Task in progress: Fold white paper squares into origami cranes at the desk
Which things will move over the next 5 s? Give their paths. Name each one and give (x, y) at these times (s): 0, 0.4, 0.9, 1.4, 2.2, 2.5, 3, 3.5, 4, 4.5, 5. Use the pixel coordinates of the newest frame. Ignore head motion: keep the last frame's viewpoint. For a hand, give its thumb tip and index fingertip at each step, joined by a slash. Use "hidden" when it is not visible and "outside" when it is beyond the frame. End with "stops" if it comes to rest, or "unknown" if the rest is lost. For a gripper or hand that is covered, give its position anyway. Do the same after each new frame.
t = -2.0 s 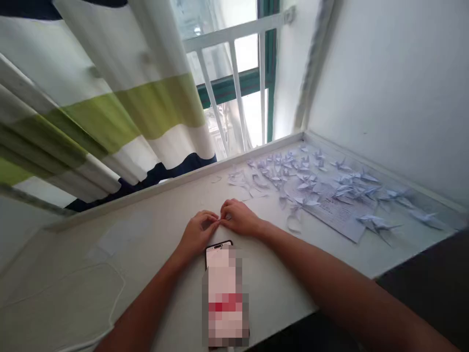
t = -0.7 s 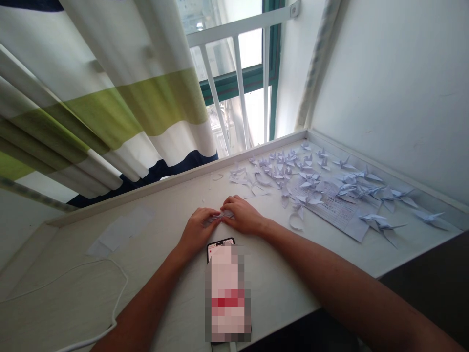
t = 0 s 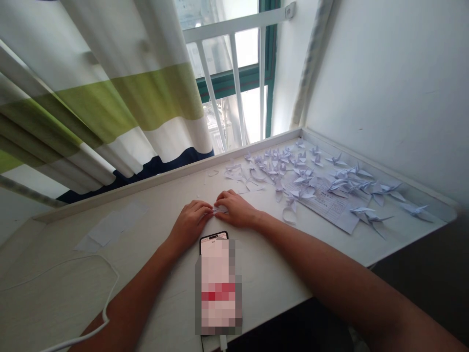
partly folded white paper crane: (218, 209) (216, 205) (211, 203) (211, 203) (211, 202) (212, 202) (212, 203) (211, 206) (210, 207) (206, 199) (206, 202)
left hand: (212, 213)/(214, 214) (210, 211)/(213, 209) (210, 209)/(208, 202) (211, 208)/(206, 198) (213, 209)/(206, 198) (214, 209)/(205, 200) (212, 207)/(212, 205) (211, 206)/(212, 205) (209, 205)/(211, 204) (211, 204)/(212, 200) (210, 203)/(209, 210)
right hand: (215, 214)/(214, 207) (214, 210)/(212, 202) (213, 206)/(209, 200) (212, 205)/(209, 199) (213, 206)/(209, 197) (213, 205)/(208, 196) (211, 207)/(209, 202) (210, 204)/(211, 206) (211, 203)/(210, 207) (209, 196)/(210, 199) (209, 203)/(213, 210)

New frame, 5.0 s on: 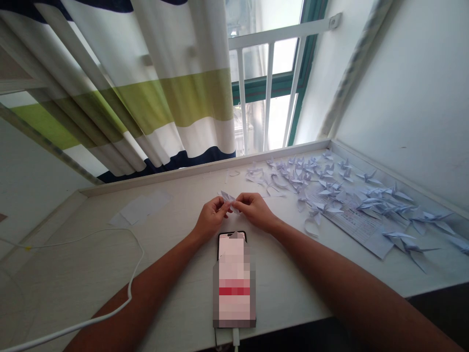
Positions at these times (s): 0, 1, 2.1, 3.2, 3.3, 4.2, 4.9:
partly folded white paper crane: (229, 200) (231, 203) (232, 204) (232, 211) (232, 211) (232, 209) (227, 201)
left hand: (233, 202)/(230, 209) (237, 206)/(235, 212) (230, 205)/(230, 204) (232, 213)/(233, 216) (232, 212)/(231, 215) (231, 212)/(230, 208) (228, 200)/(223, 195)
right hand: (232, 202)/(235, 209) (232, 199)/(233, 205) (232, 206)/(229, 202) (234, 210)/(233, 214) (234, 210)/(234, 214) (235, 211)/(232, 208) (230, 200)/(232, 202)

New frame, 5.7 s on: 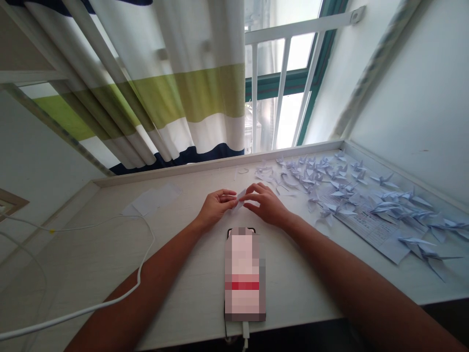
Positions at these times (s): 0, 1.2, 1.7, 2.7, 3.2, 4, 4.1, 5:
partly folded white paper crane: (240, 198) (243, 210) (242, 207) (247, 206) (247, 206) (242, 192) (241, 192) (242, 197)
left hand: (240, 201)/(237, 194) (242, 213)/(245, 216) (242, 210)/(242, 209) (241, 209)/(245, 209) (242, 212)/(245, 214) (241, 195)/(240, 197) (241, 195)/(239, 195) (246, 201)/(244, 197)
right hand: (245, 204)/(239, 202) (246, 211)/(243, 214) (247, 207)/(244, 209) (253, 202)/(247, 203) (249, 206)/(244, 204) (242, 198)/(242, 198) (241, 198)/(242, 198) (244, 195)/(244, 198)

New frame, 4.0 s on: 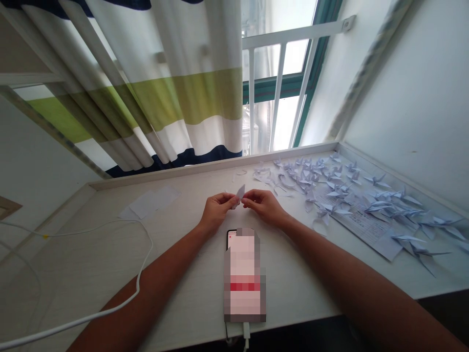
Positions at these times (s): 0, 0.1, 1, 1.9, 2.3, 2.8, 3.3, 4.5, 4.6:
left hand: (239, 196)/(238, 198) (239, 196)/(238, 196) (244, 201)/(243, 198) (239, 196)/(240, 195) (239, 197)/(240, 196) (240, 198)/(239, 197) (240, 198)/(239, 195) (239, 196)/(235, 188) (239, 197)/(235, 188)

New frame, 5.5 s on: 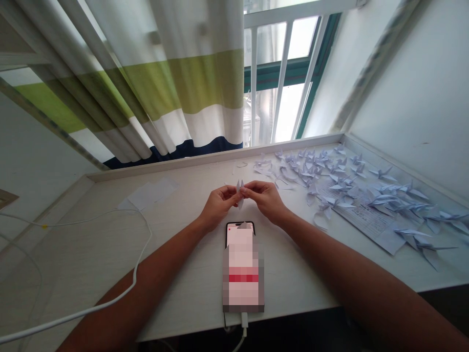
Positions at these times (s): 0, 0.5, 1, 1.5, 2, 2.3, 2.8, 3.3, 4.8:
left hand: (244, 193)/(244, 192) (246, 196)/(244, 201) (243, 193)/(243, 194) (243, 195)/(242, 196) (239, 195)/(239, 195) (239, 195)/(239, 193) (239, 194)/(240, 190) (238, 195)/(241, 193) (239, 194)/(242, 189)

